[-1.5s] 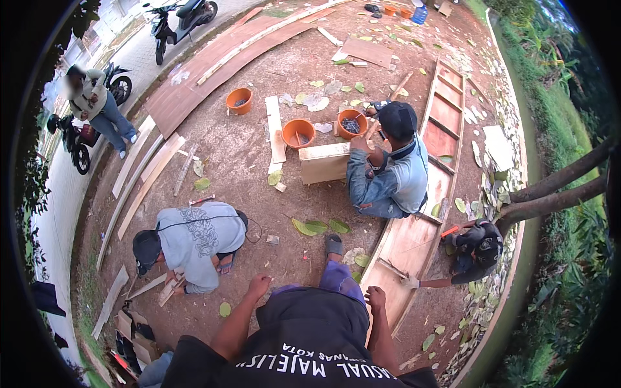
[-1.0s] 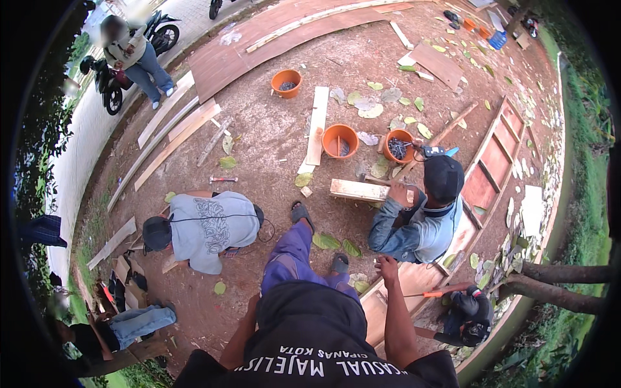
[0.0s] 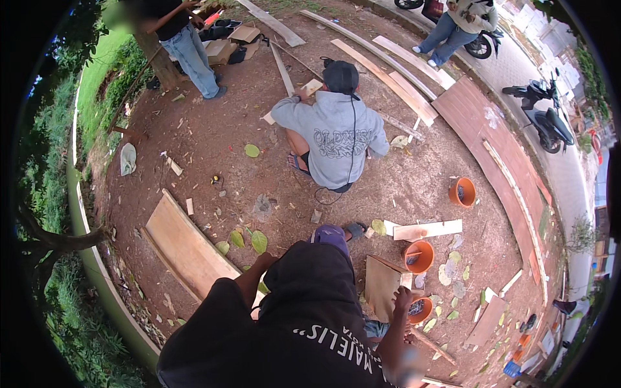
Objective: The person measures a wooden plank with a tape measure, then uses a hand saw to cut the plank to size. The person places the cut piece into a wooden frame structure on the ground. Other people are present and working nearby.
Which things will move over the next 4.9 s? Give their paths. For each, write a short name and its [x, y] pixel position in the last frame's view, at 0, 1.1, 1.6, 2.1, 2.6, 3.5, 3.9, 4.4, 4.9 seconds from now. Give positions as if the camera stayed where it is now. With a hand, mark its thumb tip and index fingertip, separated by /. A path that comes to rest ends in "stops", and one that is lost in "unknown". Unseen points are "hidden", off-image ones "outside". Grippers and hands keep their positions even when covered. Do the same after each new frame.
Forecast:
yellow and black tape measure: [215, 179] [215, 179] [215, 177] [224, 177] [231, 173] [152, 162] [152, 158] [145, 164] [141, 171]
left hand: [280, 261]/[274, 261] [205, 200]/[202, 202] [223, 177]/[218, 173] [229, 173]/[232, 167] [226, 178]/[235, 170] [140, 148]/[159, 166] [146, 158]/[163, 160] [150, 165]/[152, 166] [148, 165]/[152, 163]
right hand: [400, 286]/[400, 285] [219, 272]/[236, 292] [152, 223]/[154, 247] [139, 184]/[135, 196] [127, 177]/[126, 183] [158, 175]/[166, 166] [155, 168]/[166, 166] [147, 162]/[157, 170] [143, 173]/[149, 175]

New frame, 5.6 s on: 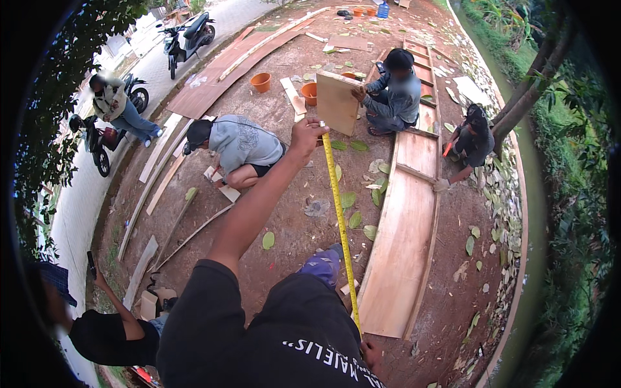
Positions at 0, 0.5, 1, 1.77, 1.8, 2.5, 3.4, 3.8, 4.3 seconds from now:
yellow and black tape measure: [363, 345] [325, 328] [287, 285] [303, 299] [303, 300] [301, 310] [301, 310] [300, 308] [301, 303]
left hand: [328, 127]/[321, 120] [382, 236]/[380, 228] [358, 204]/[355, 194] [325, 227]/[341, 218] [324, 228]/[340, 218] [323, 230]/[339, 221] [328, 237]/[343, 228] stops
right hand: [361, 340]/[359, 343] [330, 325]/[326, 330] [289, 286]/[282, 284] [305, 300]/[301, 300] [305, 301]/[300, 301] [303, 310]/[299, 311] [303, 310]/[299, 310] [302, 308]/[298, 309] [303, 303]/[300, 303]

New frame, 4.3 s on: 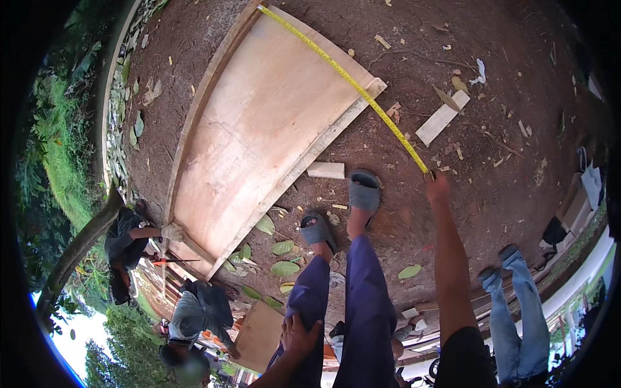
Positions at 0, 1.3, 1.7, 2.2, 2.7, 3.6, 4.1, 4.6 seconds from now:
yellow and black tape measure: [430, 176] [350, 236] [349, 231] [349, 231] [343, 237] [298, 281] [300, 267] [301, 265]
left hand: [321, 324]/[296, 313] [271, 331]/[262, 322] [274, 333]/[264, 324] [275, 332]/[265, 324] [278, 335]/[268, 327] [264, 336]/[258, 330] stops
right hand: [427, 174]/[432, 172] [345, 235]/[353, 233] [346, 230]/[353, 228] [345, 230]/[352, 228] [340, 237]/[347, 237] [295, 279]/[300, 279] [295, 265]/[302, 263] [296, 263]/[303, 259]

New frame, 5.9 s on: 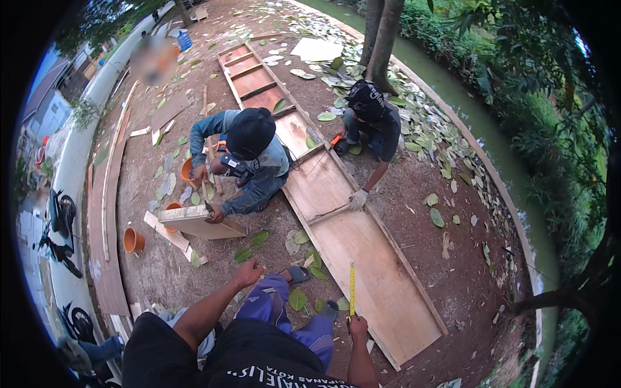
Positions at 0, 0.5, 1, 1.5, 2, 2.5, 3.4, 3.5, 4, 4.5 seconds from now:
yellow and black tape measure: [353, 321] [387, 327] [278, 286] [173, 288] [122, 261] [107, 248] [103, 177] [106, 159] [146, 101] [191, 120]
left hand: [266, 269]/[258, 266] [265, 361]/[266, 366] [216, 326]/[221, 328] [164, 284]/[174, 277] [123, 261]/[127, 256] [104, 245]/[106, 243] [109, 173]/[109, 177] [113, 156]/[112, 161] [146, 103]/[146, 104] [192, 122]/[192, 123]
right hand: [354, 315]/[355, 318] [383, 321]/[385, 328] [271, 286]/[280, 283] [163, 286]/[173, 285] [114, 255]/[117, 252] [122, 210]/[130, 208] [121, 152]/[125, 156] [123, 146]/[127, 150] [134, 127]/[132, 131] [209, 154]/[215, 152]

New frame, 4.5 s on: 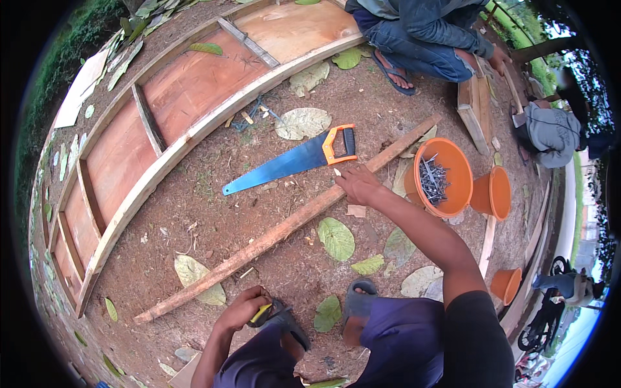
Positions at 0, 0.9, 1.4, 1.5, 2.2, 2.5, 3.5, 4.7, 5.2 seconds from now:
yellow and black tape measure: [261, 313] [198, 315] [167, 313] [163, 305] [158, 254] [169, 253] [89, 226] [95, 221] [99, 221]
long narrow wooden plank: [294, 222] [211, 282] [131, 238] [121, 213] [135, 172] stops
left hand: [268, 302]/[271, 303] [249, 315]/[251, 311] [169, 299]/[175, 298] [164, 293]/[169, 292] [159, 223]/[173, 234] [174, 231]/[180, 236] [93, 229]/[86, 230] [99, 219]/[98, 223] [104, 218]/[100, 219]
right hand: [346, 197]/[337, 179] [258, 261]/[251, 240] [142, 239]/[138, 228] [123, 223]/[116, 211] [166, 252]/[175, 235] [179, 246]/[188, 236] [249, 101]/[256, 103] [247, 97]/[251, 96] [248, 96]/[258, 86]

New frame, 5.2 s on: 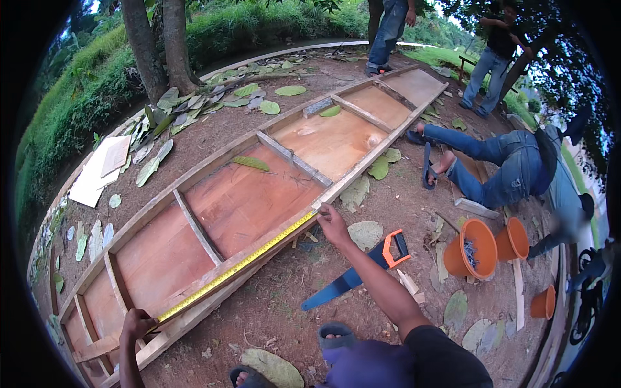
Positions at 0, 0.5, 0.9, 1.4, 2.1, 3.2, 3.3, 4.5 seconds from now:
yellow and black tape measure: [149, 326] [151, 317] [155, 318] [169, 308] [161, 312] [161, 312] [161, 312] [247, 230]
long narrow wooden plank: [204, 289] [204, 289] [204, 289] [204, 289] [204, 289] [201, 298] [202, 297] [223, 269]
blue hand saw with orange handle: [355, 275] [355, 275] [355, 275] [355, 275] [371, 272] [341, 293] stops
left hand: [155, 324]/[148, 323] [158, 315]/[148, 315] [161, 317]/[151, 317] [174, 306]/[164, 307] [206, 290]/[203, 278] [231, 278]/[219, 273] [233, 276]/[219, 270] [225, 274]/[202, 259]
right hand: [316, 216]/[321, 206] [251, 283]/[243, 252] [252, 275]/[246, 249] [320, 240]/[319, 220] [409, 260]/[406, 255] [302, 284]/[299, 274] [284, 283]/[280, 271] [260, 232]/[246, 222]

